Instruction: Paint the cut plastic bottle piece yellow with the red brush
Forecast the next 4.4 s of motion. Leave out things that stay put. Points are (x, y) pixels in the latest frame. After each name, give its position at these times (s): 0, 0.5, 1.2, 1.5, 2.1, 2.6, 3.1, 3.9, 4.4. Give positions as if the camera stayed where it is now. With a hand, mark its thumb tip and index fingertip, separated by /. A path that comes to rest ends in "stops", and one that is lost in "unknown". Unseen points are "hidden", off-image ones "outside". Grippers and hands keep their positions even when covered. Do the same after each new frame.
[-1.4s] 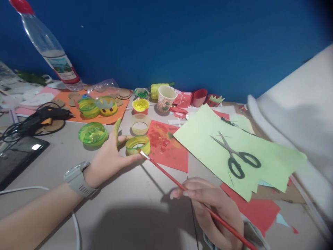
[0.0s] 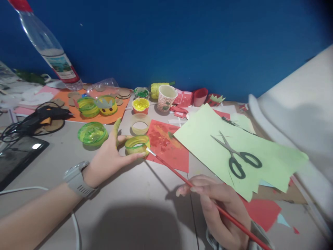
red paintbrush: (207, 198) (211, 197) (214, 198) (217, 198) (216, 195) (211, 198) (212, 197) (215, 197) (219, 198)
right hand: (205, 194)/(197, 193) (205, 190)/(197, 189) (206, 188)/(199, 188) (204, 188)/(198, 186) (209, 190)/(200, 189) (198, 185)/(196, 188) (198, 181)/(197, 185) (198, 180)/(198, 184) (201, 179)/(203, 184)

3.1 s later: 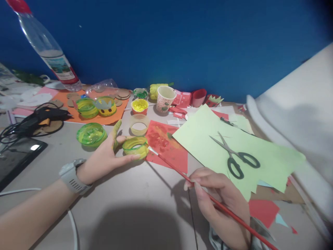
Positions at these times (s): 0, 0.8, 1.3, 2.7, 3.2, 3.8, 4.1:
yellow-green painted plastic bottle ring: (135, 148) (136, 148) (136, 148) (138, 153) (139, 154) (138, 148) (138, 147)
red paintbrush: (210, 197) (213, 198) (217, 199) (225, 195) (226, 197) (209, 201) (209, 202)
left hand: (140, 153)/(121, 119) (140, 153)/(120, 119) (140, 153)/(121, 119) (144, 166)/(122, 116) (143, 167)/(125, 117) (140, 154)/(116, 116) (140, 154)/(117, 116)
right hand: (196, 182)/(196, 186) (197, 181)/(197, 185) (200, 180)/(201, 185) (201, 174)/(200, 176) (203, 179)/(202, 179) (196, 190)/(193, 193) (196, 188)/(194, 194)

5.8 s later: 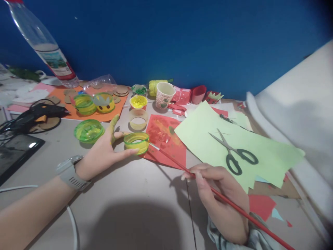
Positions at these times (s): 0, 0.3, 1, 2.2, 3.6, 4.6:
red paintbrush: (217, 194) (219, 193) (213, 195) (194, 163) (210, 169) (195, 183)
paint-stained red paper sheet: (166, 141) (165, 146) (166, 176) (155, 151) (161, 151) (161, 151)
right hand: (195, 177)/(197, 179) (196, 176)/(199, 178) (194, 179)/(196, 182) (182, 147)/(174, 132) (189, 156)/(178, 155) (187, 180)/(183, 188)

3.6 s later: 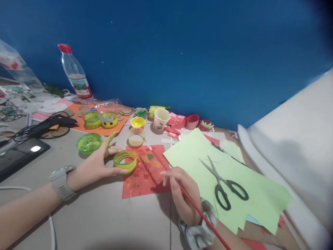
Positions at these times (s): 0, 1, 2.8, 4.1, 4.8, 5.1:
red paintbrush: (187, 194) (171, 207) (185, 202) (185, 194) (180, 210) (180, 209)
left hand: (127, 167)/(115, 132) (128, 165)/(113, 131) (124, 164)/(114, 131) (129, 176)/(122, 134) (129, 173)/(123, 134) (130, 174)/(125, 135)
right hand: (172, 179)/(161, 176) (165, 203)/(159, 210) (171, 186)/(162, 193) (174, 183)/(165, 174) (165, 206)/(154, 202) (164, 202)/(154, 199)

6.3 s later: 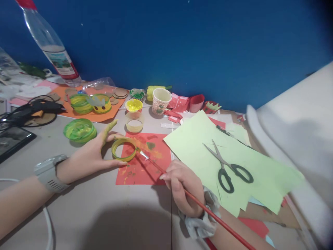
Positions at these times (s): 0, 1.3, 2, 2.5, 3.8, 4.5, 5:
yellow-green painted plastic bottle ring: (124, 149) (123, 153) (123, 153) (119, 147) (117, 143) (124, 150) (126, 151)
red paintbrush: (194, 199) (207, 200) (201, 207) (218, 194) (141, 210) hidden hidden
paint-stained red paper sheet: (145, 159) (145, 159) (145, 159) (145, 159) (132, 204) (137, 194) (137, 194)
left hand: (126, 162)/(118, 119) (122, 163)/(123, 122) (121, 164)/(122, 122) (118, 150)/(111, 116) (114, 141)/(111, 114) (121, 148)/(119, 123) (126, 153)/(120, 121)
right hand: (172, 180)/(161, 185) (173, 175)/(164, 184) (171, 185)/(162, 196) (186, 170)/(169, 175) (129, 231)/(138, 220) unknown

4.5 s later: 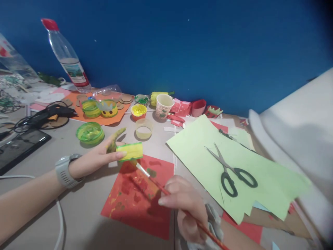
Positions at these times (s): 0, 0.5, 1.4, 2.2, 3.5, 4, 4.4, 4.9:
left hand: (127, 149)/(125, 127) (132, 154)/(126, 124) (128, 151)/(126, 125) (130, 154)/(127, 126) (129, 153)/(127, 128) (127, 154)/(128, 129) stops

